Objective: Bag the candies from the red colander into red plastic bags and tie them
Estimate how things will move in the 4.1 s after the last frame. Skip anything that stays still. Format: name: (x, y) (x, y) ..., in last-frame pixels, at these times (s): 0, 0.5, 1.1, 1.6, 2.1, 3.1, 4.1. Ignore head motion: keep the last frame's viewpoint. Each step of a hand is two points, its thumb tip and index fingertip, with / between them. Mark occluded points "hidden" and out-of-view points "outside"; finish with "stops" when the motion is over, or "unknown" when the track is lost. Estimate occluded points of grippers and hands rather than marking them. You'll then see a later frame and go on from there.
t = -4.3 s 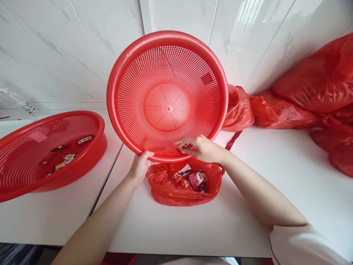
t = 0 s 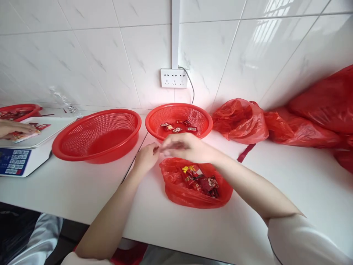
red plastic bag: (196, 184) (199, 182) (233, 139) (220, 144) (212, 143) (204, 144) (207, 140)
left hand: (161, 148)/(161, 150) (168, 179)/(168, 183) (194, 97)/(193, 100) (229, 133)/(227, 124) (219, 125)/(214, 123) (216, 114)/(218, 130) (202, 114)/(208, 112)
right hand: (165, 155)/(162, 152) (233, 173)/(229, 169) (303, 81)/(298, 52) (229, 103)/(233, 88) (224, 106)/(218, 111) (222, 117)/(216, 116) (212, 119)/(204, 117)

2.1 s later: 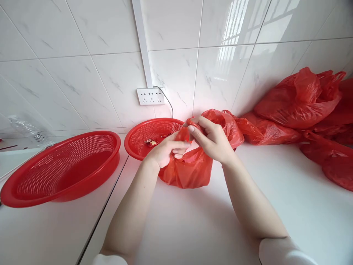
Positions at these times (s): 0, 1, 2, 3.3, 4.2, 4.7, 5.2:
red plastic bag: (188, 163) (180, 165) (184, 159) (189, 152) (200, 170) (202, 176) (228, 173)
left hand: (192, 144)/(189, 142) (187, 133)/(193, 148) (175, 135)/(180, 132) (170, 135)/(168, 147) (173, 152)/(170, 165) (172, 154)/(173, 151) (168, 151)/(168, 149)
right hand: (191, 127)/(188, 131) (194, 136)/(188, 135) (185, 138)/(178, 137) (200, 125)/(198, 122) (227, 137)/(228, 146) (199, 154)/(196, 144) (244, 164)/(230, 164)

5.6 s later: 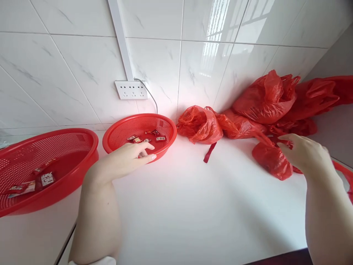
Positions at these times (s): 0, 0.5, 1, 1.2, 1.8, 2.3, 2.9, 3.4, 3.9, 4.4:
red plastic bag: hidden hidden hidden hidden hidden hidden (198, 128) (204, 128) (221, 128) (217, 174)
left hand: (154, 154)/(155, 152) (178, 170)/(176, 165) (190, 164)/(188, 153) (189, 164)/(186, 153) (190, 174)/(184, 157) unknown
right hand: (277, 141)/(279, 137) (195, 169)/(190, 163) (195, 169)/(197, 159) (198, 170)/(197, 160) (196, 169)/(199, 159) (199, 167)/(201, 162) (190, 131)/(191, 130) (207, 120)/(208, 128) (278, 111)/(270, 122) (213, 135)/(211, 144)

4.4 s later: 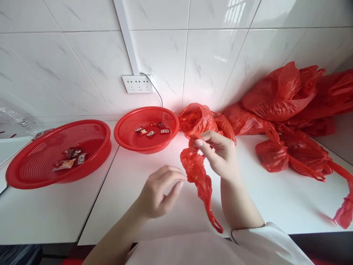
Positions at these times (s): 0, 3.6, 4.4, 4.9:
red plastic colander: (147, 130) (147, 130) (147, 128) (159, 126)
red plastic bag: (197, 173) (159, 174) (158, 168) (158, 168)
orange and white wrapped candy: (143, 132) (143, 132) (141, 127) (153, 151)
brown and white patterned candy: (151, 134) (151, 134) (150, 130) (164, 148)
brown candy with white label: (138, 129) (138, 129) (135, 124) (147, 144)
yellow and red wrapped candy: hidden hidden (148, 118) (163, 139)
left hand: (176, 180)/(184, 178) (152, 179)/(157, 165) (147, 155)/(149, 152) (153, 160)/(158, 154)

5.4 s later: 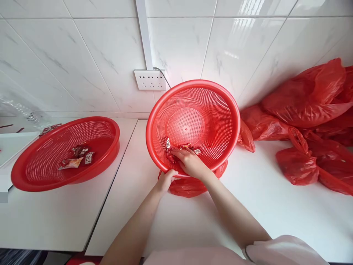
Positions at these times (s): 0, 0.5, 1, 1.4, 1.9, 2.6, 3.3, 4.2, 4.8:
red plastic colander: (193, 128) (164, 121) (149, 117) (146, 115) (190, 122) (154, 113) (145, 116) (175, 119) (154, 115)
orange and white wrapped candy: (173, 148) (183, 143) (189, 154) (178, 166) (178, 166) (178, 166) (178, 166) hidden hidden
brown and white patterned candy: (171, 148) (167, 147) (161, 144) (159, 143) (169, 145) (184, 147) (189, 160) hidden hidden
small brown wrapped candy: (159, 149) (159, 148) (153, 147) (151, 146) (173, 152) (159, 147) (154, 147) (172, 151) (180, 157)
brown candy with white label: (168, 144) (150, 141) (142, 141) (140, 141) (165, 144) (143, 144) (138, 145) (157, 146) (152, 146)
left hand: (177, 171)/(179, 164) (163, 162)/(167, 156) (153, 157)/(157, 153) (154, 157)/(156, 152) (176, 168)/(178, 158) (159, 159)/(160, 152) (156, 157)/(156, 153) (171, 164)/(172, 155) (159, 158)/(162, 153)
right hand: (179, 158)/(171, 151) (187, 147)/(183, 144) (190, 158)/(186, 154) (190, 165)/(183, 164) (183, 157)/(178, 153) (186, 149)/(182, 141) (187, 159)/(188, 159) (177, 158)/(172, 146) (180, 156)/(177, 147)

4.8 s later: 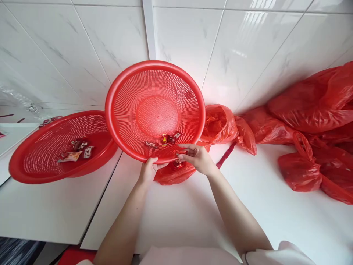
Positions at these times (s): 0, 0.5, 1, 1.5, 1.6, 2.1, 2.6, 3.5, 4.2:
red plastic colander: (155, 112) (132, 104) (175, 112) (189, 117) (180, 112) (118, 96) (145, 103) (138, 101) (129, 101)
brown candy with white label: (151, 144) (140, 142) (160, 146) (179, 146) (181, 144) (189, 141) (179, 161) hidden hidden
yellow and red wrapped candy: (164, 138) (153, 135) (175, 142) (161, 138) (158, 137) (144, 132) (160, 136) (186, 143) (179, 161)
left hand: (158, 157)/(161, 152) (148, 153)/(148, 150) (170, 163)/(170, 151) (174, 167)/(177, 155) (169, 163)/(171, 152) (145, 153)/(139, 140) (156, 157)/(155, 145) (151, 155)/(150, 146) (148, 154)/(146, 142)
right hand: (179, 156)/(177, 146) (179, 159)/(179, 158) (180, 154)/(177, 152) (180, 150)/(177, 146) (182, 148)/(179, 145) (192, 146)/(187, 140) (185, 155)/(178, 153) (191, 144)/(187, 143) (192, 155)/(184, 153)

